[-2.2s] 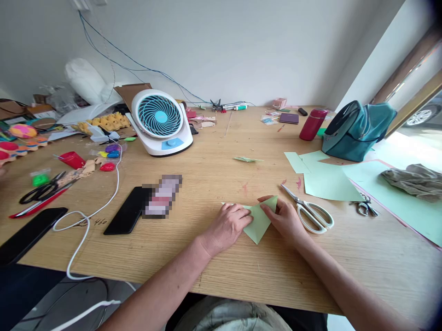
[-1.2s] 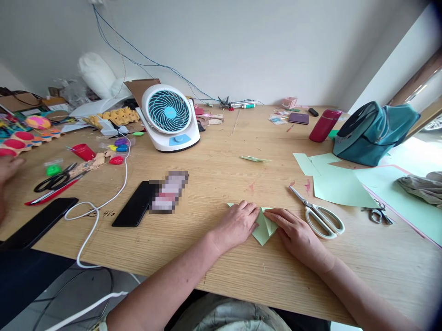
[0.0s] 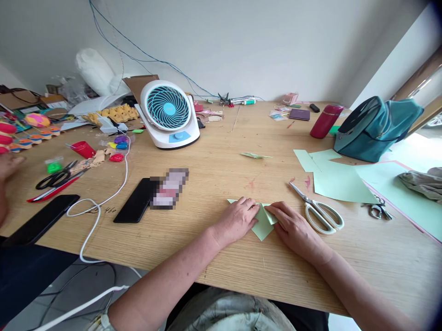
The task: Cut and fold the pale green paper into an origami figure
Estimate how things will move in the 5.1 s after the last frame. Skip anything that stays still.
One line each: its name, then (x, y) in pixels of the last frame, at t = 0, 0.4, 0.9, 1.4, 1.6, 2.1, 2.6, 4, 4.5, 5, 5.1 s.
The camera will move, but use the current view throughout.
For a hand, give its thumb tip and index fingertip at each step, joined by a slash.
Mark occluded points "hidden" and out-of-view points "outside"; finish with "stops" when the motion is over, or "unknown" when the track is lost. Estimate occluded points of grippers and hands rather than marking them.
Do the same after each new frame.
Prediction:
left hand: (258, 221)/(261, 211) (259, 221)/(261, 211) (258, 221)/(261, 211) (258, 220)/(260, 211) (258, 220)/(263, 206) (258, 219)/(262, 208) (258, 218)/(262, 207) (262, 223)/(263, 209) (265, 230)/(264, 210) (266, 227)/(264, 211) (266, 222)/(264, 211)
right hand: (276, 219)/(262, 211) (275, 218)/(259, 208) (276, 220)/(258, 210) (277, 220)/(259, 215) (277, 221)/(258, 212) (278, 223)/(257, 211) (277, 228)/(258, 213) (268, 232)/(259, 216) (268, 231)/(260, 218) (269, 227)/(262, 216) (271, 223)/(262, 216)

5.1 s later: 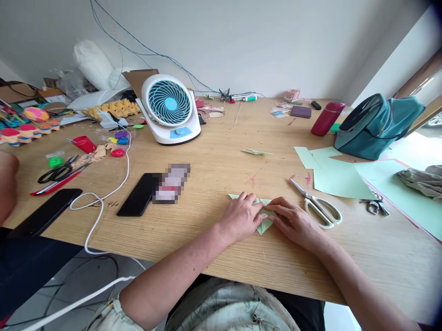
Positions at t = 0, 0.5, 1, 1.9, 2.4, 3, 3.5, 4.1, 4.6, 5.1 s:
left hand: (266, 217)/(264, 206) (265, 219)/(263, 205) (265, 218)/(262, 205) (264, 219)/(263, 206) (264, 221)/(264, 204) (264, 221)/(264, 203) (268, 233)/(268, 206) (266, 233)/(272, 210) (270, 255)/(275, 223) (273, 255)/(274, 219)
right hand: (271, 217)/(263, 211) (269, 218)/(262, 209) (269, 218)/(261, 209) (269, 219)/(261, 207) (270, 221)/(261, 209) (273, 226)/(263, 210) (273, 229)/(264, 210) (277, 244)/(275, 214) (276, 243)/(274, 214) (279, 240)/(281, 211)

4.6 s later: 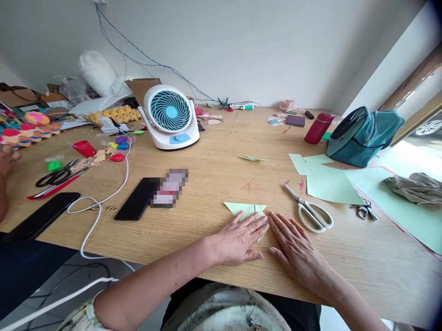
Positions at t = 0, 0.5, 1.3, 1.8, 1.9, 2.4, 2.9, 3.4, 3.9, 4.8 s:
pale green origami paper: (254, 218) (254, 218) (254, 217) (254, 218) (254, 218) (253, 220) (247, 212) stops
left hand: (265, 259)/(270, 227) (267, 258)/(269, 223) (267, 247)/(267, 217) (254, 235)/(263, 213) (254, 234)/(263, 213) (253, 228)/(264, 211) (254, 224)/(257, 206) (259, 232)/(254, 204) (251, 216)/(242, 194) (238, 208)/(238, 198)
right hand: (271, 247)/(269, 218) (274, 244)/(275, 216) (271, 248)/(267, 219) (270, 255)/(260, 227) (269, 257)/(256, 232) (275, 237)/(259, 220) (262, 233)/(252, 215) stops

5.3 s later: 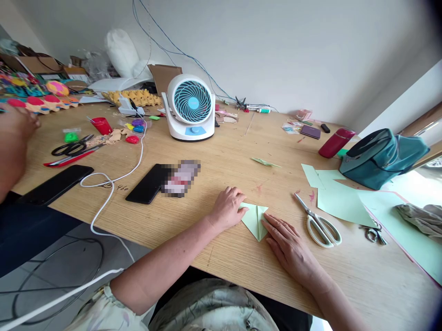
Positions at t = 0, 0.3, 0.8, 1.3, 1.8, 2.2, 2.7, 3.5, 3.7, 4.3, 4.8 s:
pale green origami paper: (254, 219) (253, 219) (254, 219) (258, 223) (260, 223) (260, 223) stops
left hand: (247, 209)/(247, 200) (242, 204)/(244, 197) (247, 199)/(246, 189) (252, 216)/(262, 203) (256, 225)/(265, 228) (256, 230)/(262, 232) (255, 231)/(261, 233) (255, 231)/(262, 235) (255, 232)/(262, 235) (256, 225)/(261, 230) (271, 248)/(283, 226)
right hand: (269, 240)/(261, 222) (268, 239)/(260, 221) (268, 240)/(259, 222) (268, 240)/(258, 223) (269, 239)/(260, 222) (269, 239)/(260, 220) (272, 238)/(261, 225) (276, 246)/(262, 238) (277, 249)/(262, 240) (275, 255)/(260, 244) (274, 255)/(260, 247)

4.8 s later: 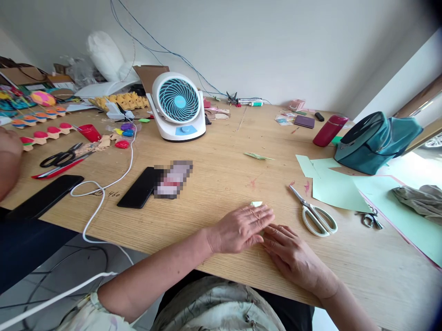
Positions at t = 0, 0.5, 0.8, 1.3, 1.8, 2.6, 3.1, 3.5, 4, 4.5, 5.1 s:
left hand: (265, 243)/(276, 219) (270, 269)/(283, 230) (275, 266)/(280, 223) (255, 221)/(254, 201) (250, 234)/(256, 210) (243, 227)/(256, 210) unknown
right hand: (269, 249)/(255, 242) (268, 250)/(258, 248) (267, 251)/(256, 246) (270, 248)/(255, 239) (270, 247)/(256, 239) (269, 247)/(255, 237) (269, 244)/(260, 221) (270, 243)/(259, 222) (265, 243)/(254, 219) (263, 244)/(251, 225) (264, 244)/(251, 225)

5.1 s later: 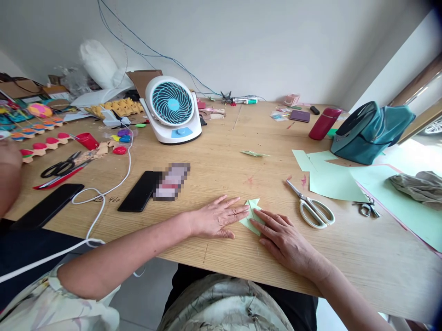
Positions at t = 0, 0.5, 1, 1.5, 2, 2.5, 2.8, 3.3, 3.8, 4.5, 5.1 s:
pale green origami paper: (253, 216) (252, 215) (254, 215) (259, 215) (244, 199) (245, 198) (245, 197) (246, 198) (247, 209) (245, 208) (244, 211)
left hand: (235, 240)/(250, 214) (235, 239)/(250, 214) (248, 216)/(249, 210) (259, 208)/(255, 204) (248, 189)/(236, 195) (247, 186)/(237, 194) (246, 184)/(235, 192) (246, 183)/(235, 193) (250, 194)/(239, 201) (250, 192)/(244, 199) (253, 193)/(242, 199)
right hand: (262, 239)/(248, 221) (264, 247)/(250, 229) (279, 225)/(268, 221) (266, 212)/(267, 206) (248, 192)/(252, 198) (245, 200)/(253, 207) (246, 200)/(253, 206) (243, 205)/(253, 211) (243, 204)/(261, 214) stops

